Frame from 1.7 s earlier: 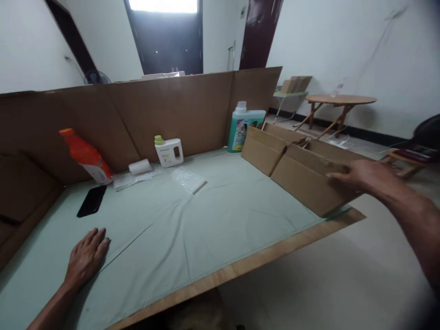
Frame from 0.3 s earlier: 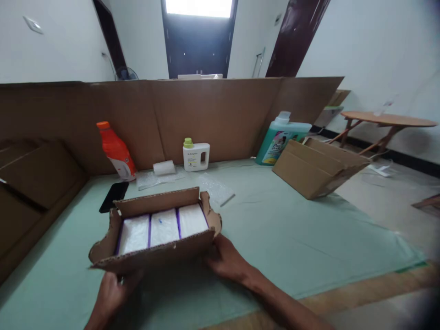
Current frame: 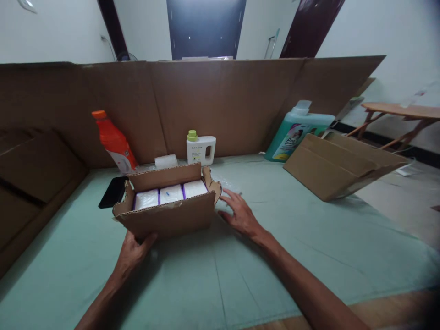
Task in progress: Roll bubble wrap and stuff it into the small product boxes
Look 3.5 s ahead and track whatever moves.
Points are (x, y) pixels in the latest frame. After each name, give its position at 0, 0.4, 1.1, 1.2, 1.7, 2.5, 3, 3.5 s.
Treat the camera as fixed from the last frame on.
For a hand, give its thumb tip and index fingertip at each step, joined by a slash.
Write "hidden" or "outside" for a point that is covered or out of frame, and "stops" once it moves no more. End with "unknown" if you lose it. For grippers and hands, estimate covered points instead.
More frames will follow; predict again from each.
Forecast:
cardboard box with white and purple packs: (168, 204) (171, 200) (171, 200) (171, 200) (171, 200) (172, 191) (169, 196) (169, 196)
rectangular bubble wrap sheet: (229, 194) (242, 221) (180, 321) (170, 329) (168, 287) (178, 275) (179, 280) (175, 277)
left hand: (155, 230)/(145, 219) (142, 242)/(126, 226) (150, 315)/(155, 268) (142, 313)/(152, 271) (125, 285)/(128, 258) (148, 225)/(145, 209) (152, 312)/(162, 273) (130, 274)/(131, 272)
right hand: (218, 211)/(215, 196) (259, 215)/(254, 215) (229, 316)/(219, 303) (211, 304)/(201, 273) (213, 283)/(205, 270) (200, 211)/(204, 201) (207, 289)/(196, 268) (210, 260)/(212, 253)

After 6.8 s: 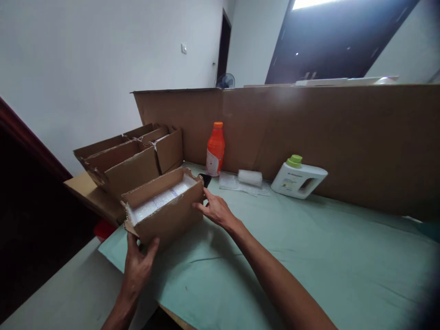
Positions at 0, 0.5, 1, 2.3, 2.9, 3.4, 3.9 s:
cardboard box with white and purple packs: (165, 209) (157, 186) (152, 185) (181, 157) (182, 162) stops
rectangular bubble wrap sheet: (162, 201) (154, 177) (153, 175) (182, 148) (182, 151) hidden hidden
black smartphone: (205, 180) (205, 180) (202, 178) (209, 190) (211, 192) (208, 196) (208, 196)
left hand: (156, 233)/(139, 218) (160, 217)/(136, 202) (158, 212)/(128, 200) (181, 178)/(167, 170) (197, 223)/(197, 211) unknown
right hand: (193, 204)/(195, 189) (175, 208)/(177, 194) (183, 190)/(182, 183) (198, 209)/(197, 205) (197, 212)/(197, 209) (365, 282)/(362, 270) outside

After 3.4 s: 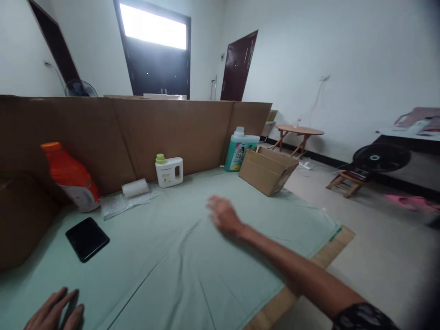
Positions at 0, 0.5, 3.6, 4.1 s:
cardboard box with red packets: (267, 171) (265, 171) hidden (163, 221)
long bubble wrap strip: (135, 189) (135, 189) (135, 316) (141, 313)
right hand: (210, 213)/(207, 208) (260, 172)/(266, 177) unknown

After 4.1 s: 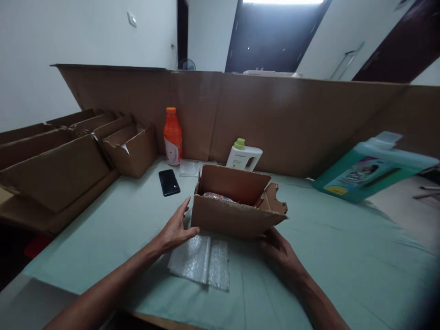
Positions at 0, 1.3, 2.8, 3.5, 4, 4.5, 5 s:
cardboard box with red packets: (235, 204) (221, 180) (227, 179) (222, 172) stops
long bubble wrap strip: (195, 258) (182, 248) (204, 235) stops
small square bubble wrap sheet: (216, 264) (215, 255) (247, 280) (247, 280) (247, 280) (247, 280) (280, 275)
left hand: (197, 226)/(192, 199) (146, 245)/(144, 249) (201, 204)/(207, 198) (197, 215)/(200, 196) (209, 258)/(211, 232) (206, 254)/(209, 232) (198, 243)/(205, 239)
right hand: (259, 238)/(254, 224) (228, 255)/(221, 255) unknown

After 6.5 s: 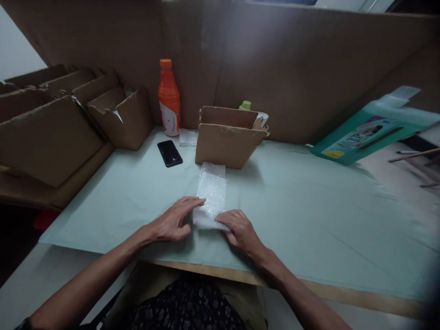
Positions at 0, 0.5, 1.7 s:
long bubble wrap strip: (211, 197) (211, 200) (214, 213)
left hand: (187, 225)/(207, 201) (201, 213)/(201, 193) (206, 208)/(206, 197)
right hand: (224, 225)/(213, 221) (225, 229)/(219, 218) (216, 217)/(218, 199)

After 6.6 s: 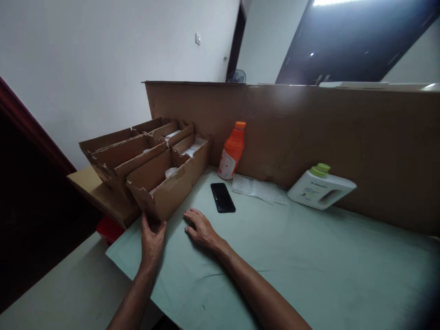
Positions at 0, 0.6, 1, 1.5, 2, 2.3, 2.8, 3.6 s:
right hand: (187, 229)/(182, 215) (224, 324)/(214, 293) (252, 315)/(239, 295) (247, 314)/(237, 296) (253, 325)/(240, 306) (255, 310)/(244, 293) (230, 222)/(231, 206) (228, 200)/(224, 194)

